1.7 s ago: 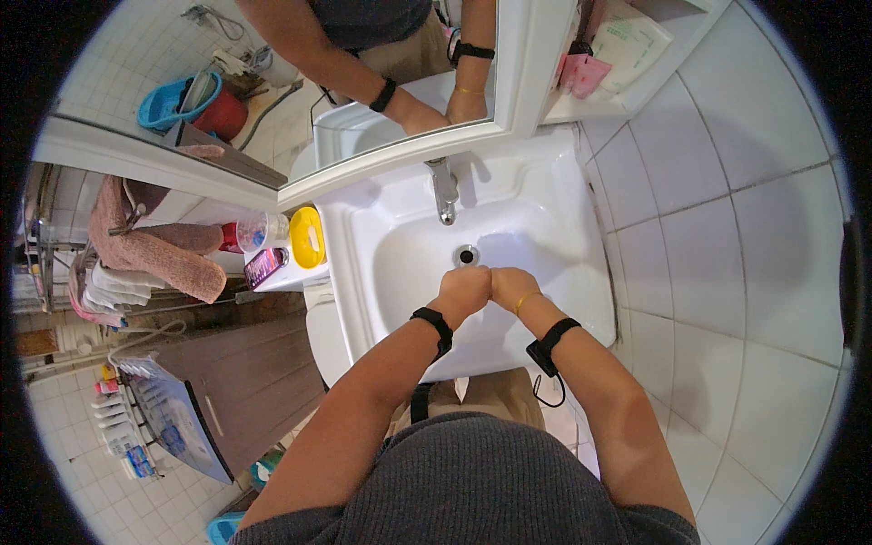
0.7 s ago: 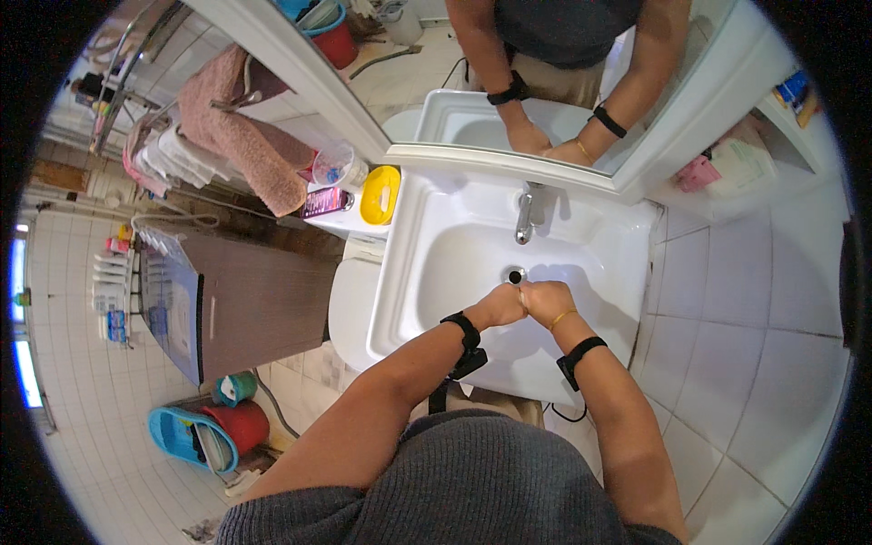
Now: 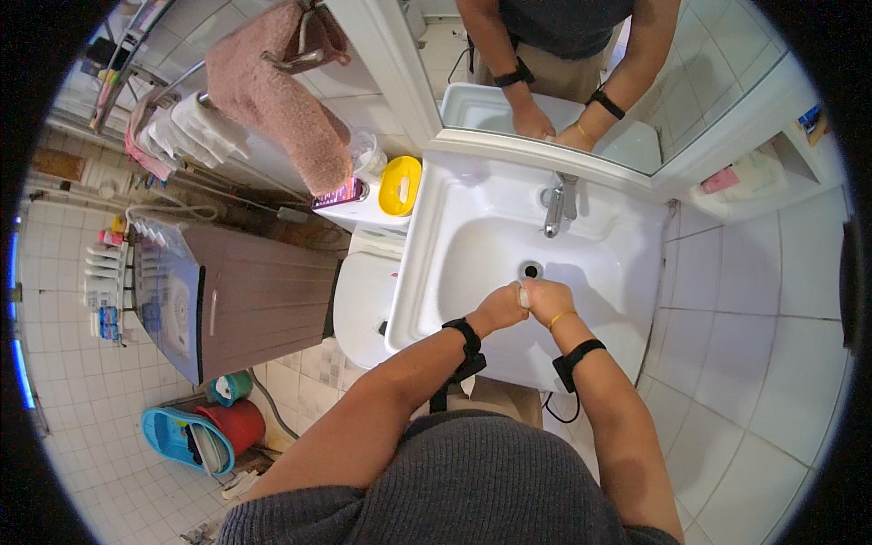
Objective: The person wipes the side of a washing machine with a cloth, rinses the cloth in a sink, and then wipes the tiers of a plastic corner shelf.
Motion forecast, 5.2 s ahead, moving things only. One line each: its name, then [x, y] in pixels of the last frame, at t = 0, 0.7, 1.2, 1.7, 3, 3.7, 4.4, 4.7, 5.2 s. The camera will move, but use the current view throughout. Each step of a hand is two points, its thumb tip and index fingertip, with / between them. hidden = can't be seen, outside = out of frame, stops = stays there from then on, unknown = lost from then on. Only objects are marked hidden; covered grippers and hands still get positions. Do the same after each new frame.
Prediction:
off-white cleaning cloth: [525, 296] [516, 286] [529, 294] [577, 361] [521, 536] [497, 527] [475, 533] [450, 542] outside
left hand: [522, 309]/[521, 295] [502, 285]/[490, 275] [521, 280]/[518, 268] [574, 312]/[569, 306] [552, 535]/[553, 520] [528, 530]/[531, 519] [499, 525]/[509, 529] outside/[483, 544] outside
right hand: [527, 295]/[530, 295] [531, 284]/[532, 268] [550, 312]/[557, 306] [618, 392]/[616, 389] outside [468, 533]/[474, 539] [449, 544]/[444, 543] outside outside

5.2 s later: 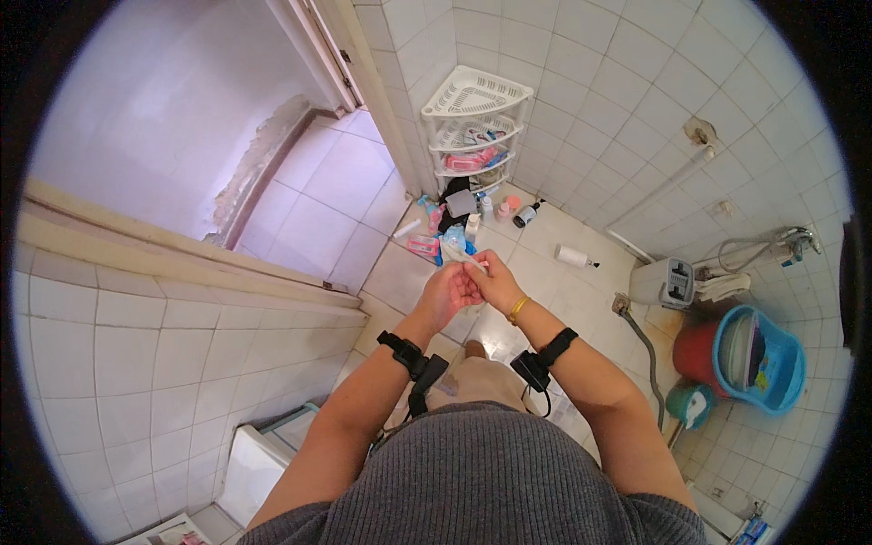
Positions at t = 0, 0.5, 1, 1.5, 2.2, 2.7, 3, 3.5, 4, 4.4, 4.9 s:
off-white cleaning cloth: [459, 253] [489, 247] [494, 237] [524, 191] [502, 141] [499, 103] [512, 82] [513, 102] [513, 104] [511, 88] [518, 95]
left hand: [461, 260]/[477, 270] [486, 255]/[481, 247] [498, 222]/[494, 211] [518, 185]/[521, 183] [499, 137]/[497, 135] [499, 96]/[490, 98] [513, 82]/[505, 79] [526, 111]/[525, 94] [522, 114]/[526, 105] [514, 97]/[510, 89] [515, 100]/[515, 90]
right hand: [467, 264]/[470, 265] [490, 255]/[490, 253] [510, 226]/[497, 221] [517, 225]/[510, 220] [517, 156]/[501, 149] [546, 126]/[536, 116] [546, 124]/[537, 111] [542, 125]/[537, 113] [538, 126]/[533, 108] stops

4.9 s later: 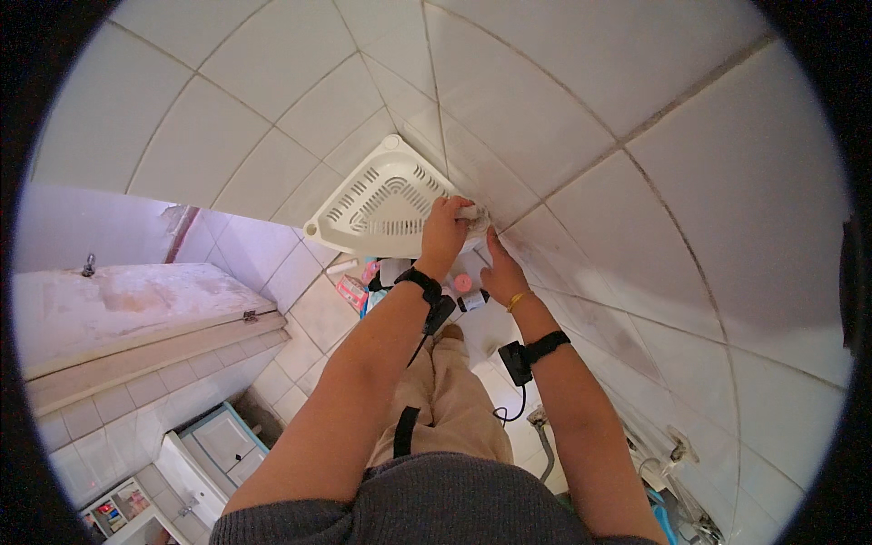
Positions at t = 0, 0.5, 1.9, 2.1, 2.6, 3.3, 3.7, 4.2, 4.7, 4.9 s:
off-white cleaning cloth: [470, 214] [474, 225] [447, 231] [413, 237] [461, 226] [464, 223] [474, 219] [426, 166] [446, 213] [434, 219]
left hand: [463, 222]/[469, 205] [460, 246]/[475, 232] [454, 262]/[473, 236] [419, 268]/[440, 248] [467, 249]/[471, 222] [469, 237]/[465, 221] [466, 240]/[484, 218] [417, 197]/[426, 163] [450, 230]/[454, 214] [448, 240]/[454, 229]
right hand: [485, 272]/[492, 226] [480, 274]/[495, 228] [477, 275]/[497, 230] [476, 274]/[498, 227] [481, 268]/[503, 226] [480, 270]/[501, 223] [478, 273]/[491, 234] [472, 262]/[488, 219] [440, 258]/[463, 202] [442, 259]/[467, 203]

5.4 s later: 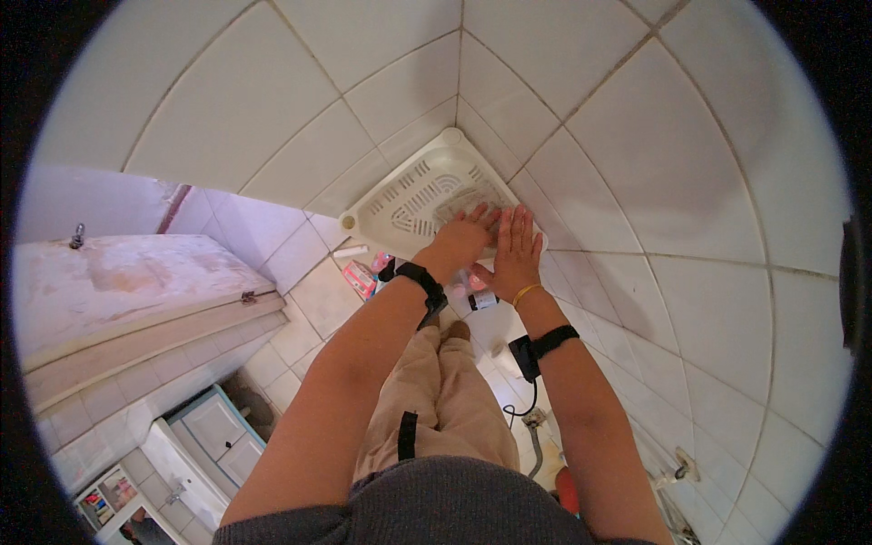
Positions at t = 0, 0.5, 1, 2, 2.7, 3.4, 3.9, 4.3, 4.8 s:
off-white cleaning cloth: [463, 207] [446, 179] [455, 183] [463, 165] [448, 135] [447, 136] [450, 137] [425, 151] [446, 147]
left hand: [471, 242]/[498, 229] [463, 206]/[477, 180] [470, 219]/[488, 198] [481, 197]/[497, 175] [458, 159]/[467, 139] [457, 158]/[462, 138] [456, 159]/[462, 137] [430, 174]/[433, 149] [453, 171]/[464, 142]

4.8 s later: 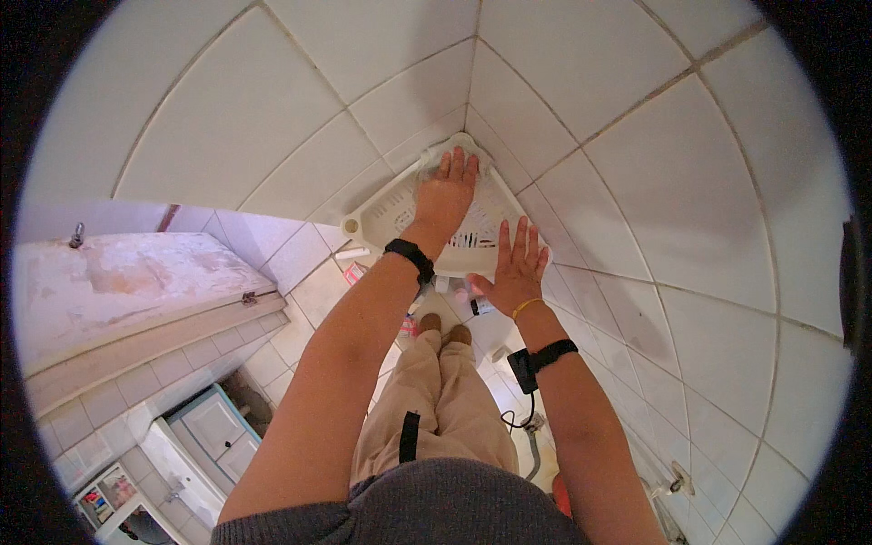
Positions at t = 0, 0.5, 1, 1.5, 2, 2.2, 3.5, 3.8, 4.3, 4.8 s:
off-white cleaning cloth: [451, 155] [478, 218] [443, 177] [446, 181] [424, 204] [455, 213] [389, 234] [432, 243] [436, 233] [447, 212]
left hand: [458, 179]/[470, 150] [481, 247]/[494, 230] [459, 209]/[477, 183] [463, 212]/[480, 182] [441, 235]/[461, 212] [467, 251]/[490, 229] [408, 261]/[415, 253] [456, 273]/[462, 264] [459, 274]/[465, 251] [460, 252]/[476, 222]

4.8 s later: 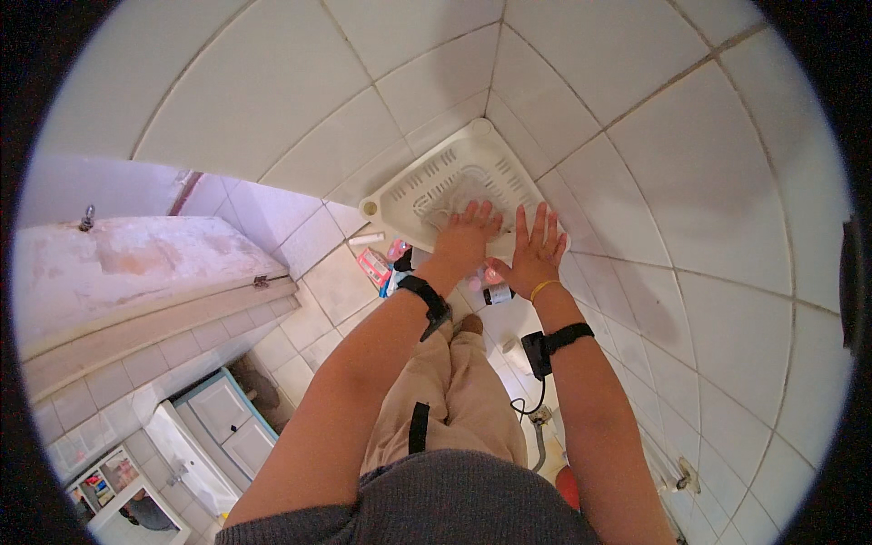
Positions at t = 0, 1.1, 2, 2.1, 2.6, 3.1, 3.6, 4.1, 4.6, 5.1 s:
off-white cleaning cloth: [463, 196] [455, 160] [460, 131] [464, 130] [433, 153] [475, 128] [422, 162] [404, 182] [394, 187] [413, 232]
left hand: [475, 237]/[492, 207] [481, 188]/[488, 160] [481, 149]/[487, 130] [477, 149]/[484, 130] [431, 176]/[437, 153] [467, 149]/[475, 128] [420, 186]/[429, 161] [416, 199]/[428, 182] [389, 211]/[404, 188] [422, 257]/[436, 236]

